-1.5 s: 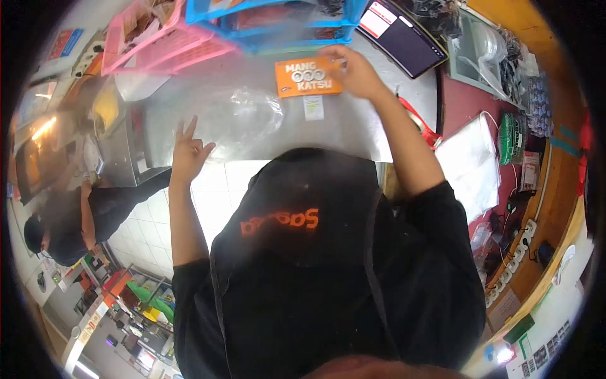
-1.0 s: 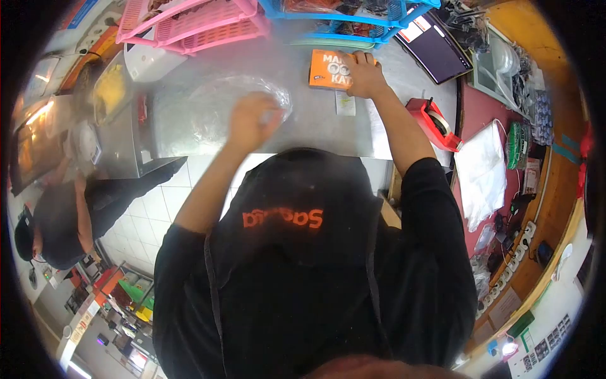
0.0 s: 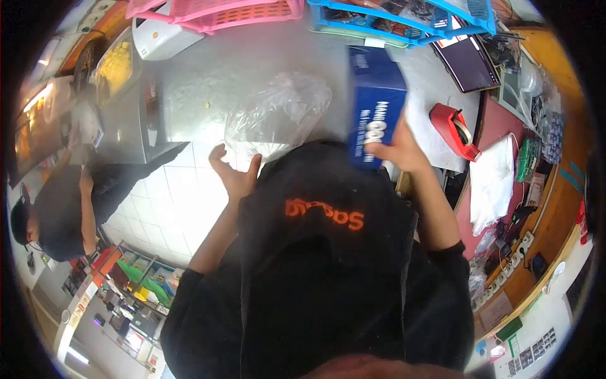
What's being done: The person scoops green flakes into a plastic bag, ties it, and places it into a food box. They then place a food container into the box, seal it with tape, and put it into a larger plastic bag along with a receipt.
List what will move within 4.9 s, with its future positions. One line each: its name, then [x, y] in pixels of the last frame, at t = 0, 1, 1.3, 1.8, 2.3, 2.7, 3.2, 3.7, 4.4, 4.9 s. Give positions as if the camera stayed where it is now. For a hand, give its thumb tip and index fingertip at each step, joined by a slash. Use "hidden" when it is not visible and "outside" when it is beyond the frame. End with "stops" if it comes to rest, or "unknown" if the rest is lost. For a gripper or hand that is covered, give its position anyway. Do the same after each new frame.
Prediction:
orange and blue food box: [376, 104] [278, 108] [288, 108] [281, 109] stops
clear plastic bag: [276, 116] [222, 138] [243, 125] [258, 107] stops
white paper receipt: [375, 43] [375, 43] [375, 43] [374, 49] [415, 186] [526, 277] [555, 324] [554, 321] [562, 306] [567, 296]
left hand: [257, 155]/[227, 146] [191, 117]/[202, 126] [198, 114]/[206, 126] [175, 144]/[165, 134] [367, 296]/[362, 273] [490, 303]/[530, 267] unknown
right hand: [363, 149]/[391, 82] [294, 120]/[274, 97] [319, 109]/[314, 106] [382, 62]/[383, 53] [411, 223]/[400, 158] [497, 295]/[525, 266] unknown

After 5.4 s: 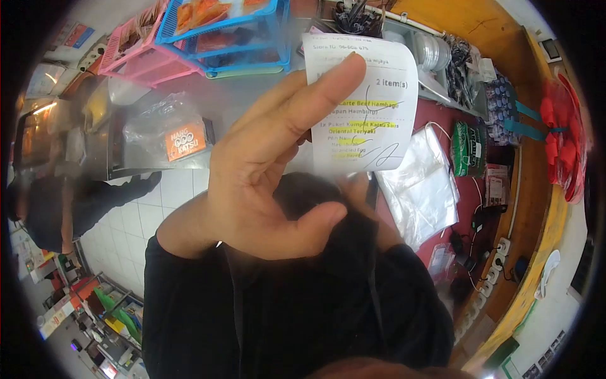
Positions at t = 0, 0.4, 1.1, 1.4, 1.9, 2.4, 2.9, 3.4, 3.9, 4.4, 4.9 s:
orange and blue food box: [186, 139] [186, 139] [186, 139] [186, 139] [178, 149] [182, 148] [178, 152] [175, 155] [172, 150] [174, 150] [179, 146]
clear plastic bag: [163, 126] [163, 126] [163, 126] [159, 128] [189, 151] [194, 155] [192, 160] [189, 148] [187, 149] [190, 145] [201, 140]
white paper receipt: [361, 104] [339, 94] [307, 147] [304, 137] stops
red tape dispenser: hidden [350, 155] [339, 141] [317, 146] stops
left hand: [328, 215]/[345, 66] [329, 117]/[335, 83] [307, 136]/[300, 119] [166, 127]/[155, 109] [166, 168]/[164, 175] [172, 161]/[174, 155] [168, 156]/[169, 155] [168, 161]/[170, 160] [165, 163]/[167, 162] [169, 162]/[170, 160] [165, 160]/[162, 156]
right hand: [337, 172]/[352, 161] [335, 155]/[350, 144] [337, 166]/[354, 157] [275, 136]/[278, 122] [181, 151]/[176, 142] [180, 154]/[171, 136] [174, 156]/[170, 145] [173, 159]/[165, 153] [177, 156]/[170, 150] [176, 157]/[169, 149] [193, 157]/[182, 143]

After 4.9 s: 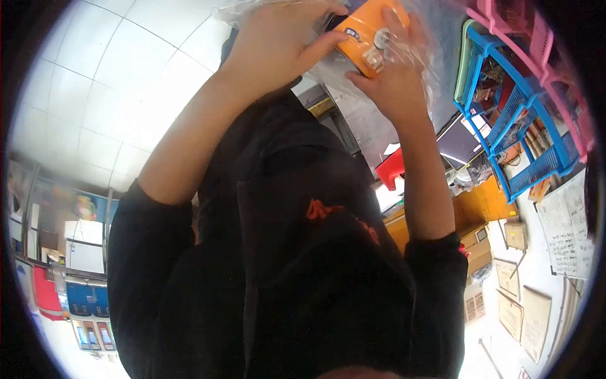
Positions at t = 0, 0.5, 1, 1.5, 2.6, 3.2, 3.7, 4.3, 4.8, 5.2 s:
orange and blue food box: [375, 36] [412, 93] [417, 238] [518, 256] [403, 118] [399, 114] [401, 117] [392, 116] [400, 113] [398, 111]
clear plastic bag: [379, 52] [375, 47] [469, 131] outside stops
left hand: [337, 28]/[339, 5] [482, 72]/[473, 35] [564, 165]/[526, 143] unknown
right hand: [355, 71]/[373, 26] [384, 160]/[472, 81] [400, 262]/[516, 249] [490, 261]/[529, 273] [385, 135]/[397, 135] [379, 118]/[380, 122] [391, 146]/[409, 145] [411, 149]/[419, 144] [434, 147]/[429, 140] [433, 150]/[431, 143]

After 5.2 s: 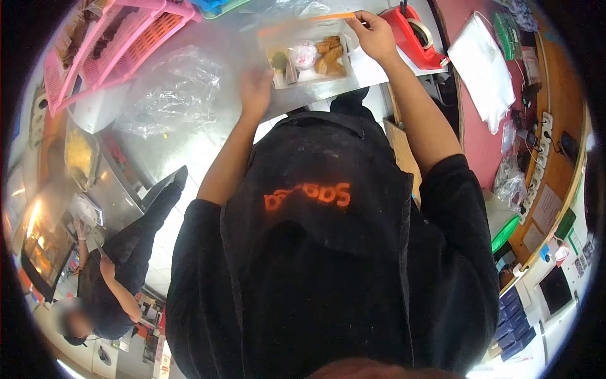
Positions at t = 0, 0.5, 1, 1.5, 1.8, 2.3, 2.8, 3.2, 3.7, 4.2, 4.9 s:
left hand: [272, 73]/[258, 65] [272, 85]/[274, 60] [282, 65]/[275, 46] [291, 88]/[283, 59] [310, 84]/[307, 56] [292, 63]/[285, 49] [314, 97]/[295, 56] [314, 95]/[292, 57] [315, 95]/[294, 57] [320, 90]/[292, 55] [288, 104]/[272, 73]
right hand: [349, 18]/[348, 17] [345, 64]/[337, 49] [347, 62]/[334, 39] [338, 75]/[336, 46] [342, 75]/[335, 47] [438, 51]/[438, 49] [447, 74]/[446, 78] [444, 75]/[443, 77] [443, 72]/[442, 75] [315, 71]/[325, 72] [353, 60]/[359, 46]

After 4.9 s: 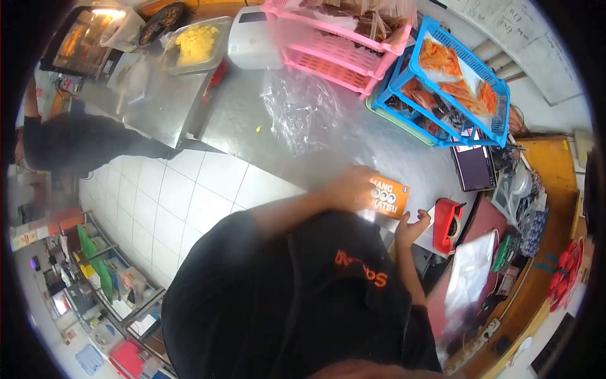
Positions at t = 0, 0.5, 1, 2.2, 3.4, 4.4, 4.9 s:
orange and blue food box: [383, 196] [367, 193] [367, 193] [375, 192] [305, 147] [366, 173] [390, 184]
clear plastic bag: [301, 109] [304, 106] [311, 111] [305, 140] [292, 142] [360, 173] [358, 151]
left hand: [361, 208]/[373, 184] [314, 134]/[305, 124] [286, 120]/[274, 117] [271, 127]/[273, 141] [250, 139]/[248, 153] [337, 184]/[336, 196] [351, 148]/[357, 140]
right hand: [409, 214]/[420, 210] [351, 158]/[350, 148] [361, 156]/[373, 145] [369, 193]/[376, 160] [319, 156]/[313, 141] [340, 179]/[348, 147] [427, 176]/[406, 165]

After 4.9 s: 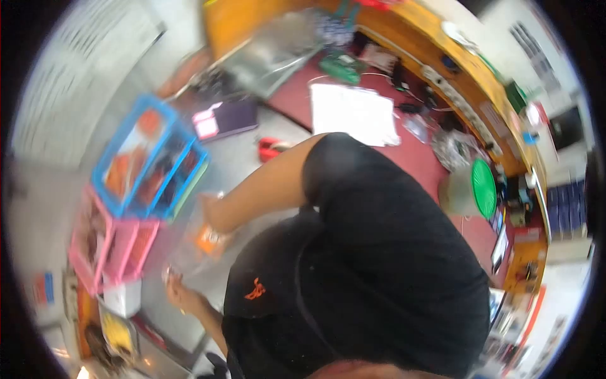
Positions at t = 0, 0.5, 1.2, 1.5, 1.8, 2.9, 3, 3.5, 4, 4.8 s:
orange and blue food box: [212, 237] [233, 209] [218, 231] stops
white paper receipt: [275, 173] [275, 173] [268, 183] [268, 255] [298, 303] outside outside [196, 362] [176, 354] [338, 279]
red tape dispenser: [273, 149] [286, 150] [280, 153] stops
left hand: [172, 277]/[170, 267] [236, 187]/[224, 180] [270, 189]/[254, 184] [269, 263]/[260, 255] [297, 308]/[288, 307] outside outside [201, 363]/[191, 359] [180, 358]/[171, 351] [331, 279]/[332, 266]
right hand: [207, 201]/[196, 220] [312, 139]/[311, 126] [302, 159]/[296, 140] [274, 138]/[267, 117] [215, 167]/[205, 147] [226, 301]/[216, 300] [224, 297]/[214, 296] [199, 291]/[199, 289] [184, 283]/[180, 279] [393, 314]/[394, 307]

